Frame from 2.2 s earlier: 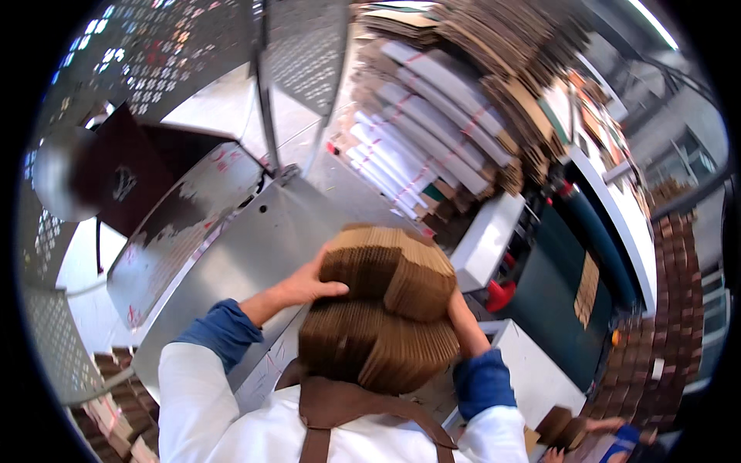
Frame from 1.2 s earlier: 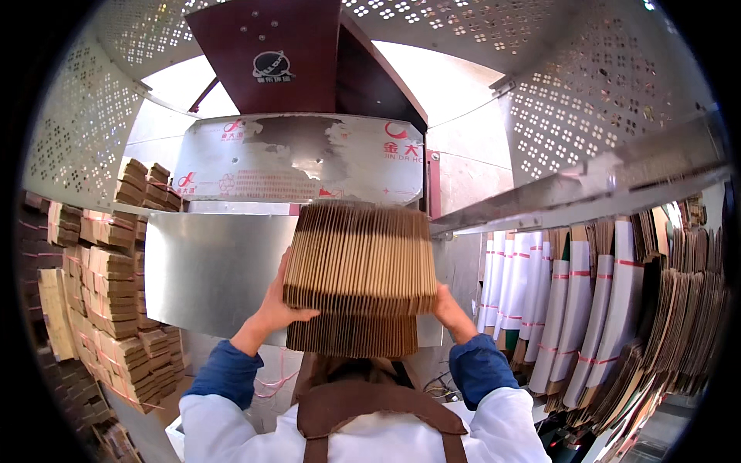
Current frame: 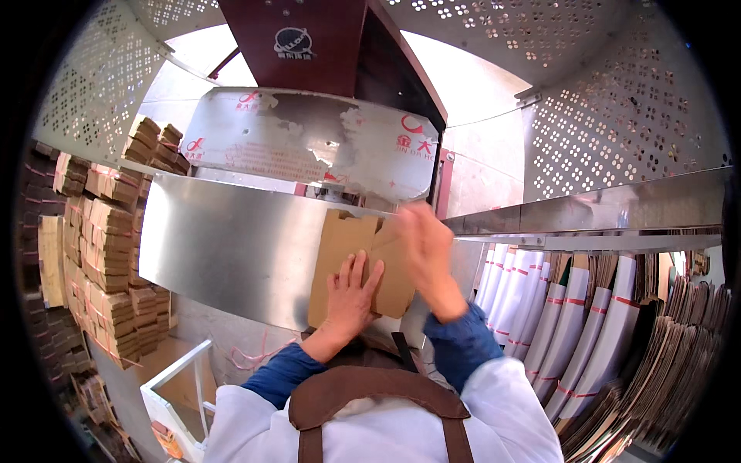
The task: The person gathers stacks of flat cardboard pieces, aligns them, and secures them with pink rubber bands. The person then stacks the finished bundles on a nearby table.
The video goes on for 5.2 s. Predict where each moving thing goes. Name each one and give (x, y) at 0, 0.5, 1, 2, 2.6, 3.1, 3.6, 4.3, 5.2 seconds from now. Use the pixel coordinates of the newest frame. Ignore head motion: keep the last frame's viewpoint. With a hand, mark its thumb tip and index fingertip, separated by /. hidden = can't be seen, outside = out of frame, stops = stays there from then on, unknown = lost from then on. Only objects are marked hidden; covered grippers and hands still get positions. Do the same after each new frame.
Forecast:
stack of brown cardboard pieces: (359, 266) (377, 263) (386, 260) (371, 267) (355, 248) (394, 233) (403, 209) (402, 205) (406, 202)
left hand: (375, 308)/(380, 267) (375, 329)/(379, 298) (360, 330)/(365, 310) (379, 307)/(379, 271) (331, 289)/(315, 243) (362, 262)/(350, 218) (372, 236)/(354, 197) (374, 237)/(361, 201) (378, 233)/(364, 196)
right hand: (402, 213)/(398, 213) (311, 150)/(310, 154) (316, 160)/(323, 153) (420, 262)/(407, 267) (398, 262)/(407, 261) (402, 280)/(411, 278) (411, 258)/(420, 258) stops

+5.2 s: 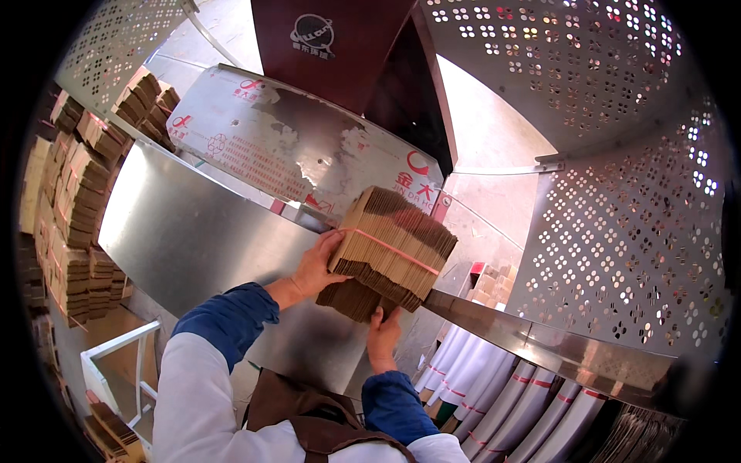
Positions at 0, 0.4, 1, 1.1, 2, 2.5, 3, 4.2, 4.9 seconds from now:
stack of brown cardboard pieces: (388, 252) (388, 252) (386, 252) (384, 250) (123, 256) stops
stack of brown cardboard pieces: hidden hidden hidden hidden (116, 438) (116, 438) (121, 443) (238, 379) (317, 299)
left hand: (349, 277)/(342, 233) (348, 276)/(342, 231) (349, 275)/(345, 231) (350, 275)/(347, 231) (142, 350)/(125, 345) (148, 453)/outside (131, 444)/(142, 460) (199, 356)/(213, 329) (274, 334)/(268, 270)
right hand: (379, 308)/(391, 306) (378, 307)/(389, 306) (378, 308)/(392, 305) (381, 308)/(397, 303) (171, 241)/(176, 220) (95, 384)/(92, 378) (102, 410)/(103, 407) (314, 335)/(303, 342) (376, 327)/(380, 305)

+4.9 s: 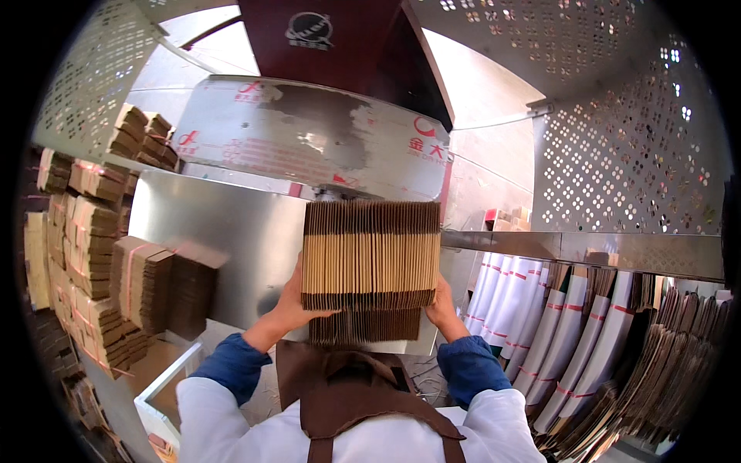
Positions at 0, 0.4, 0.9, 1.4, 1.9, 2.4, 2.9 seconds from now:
stack of brown cardboard pieces: (369, 266) (398, 252) (409, 231) (416, 214) stops
left hand: (336, 309)/(316, 253) (370, 286)/(348, 246) (373, 262)/(355, 219) (383, 246)/(362, 209) (382, 245)/(368, 208) stops
right hand: (425, 278)/(422, 260) (436, 283)/(432, 274) (417, 274)/(429, 266) (421, 265)/(428, 259) stops

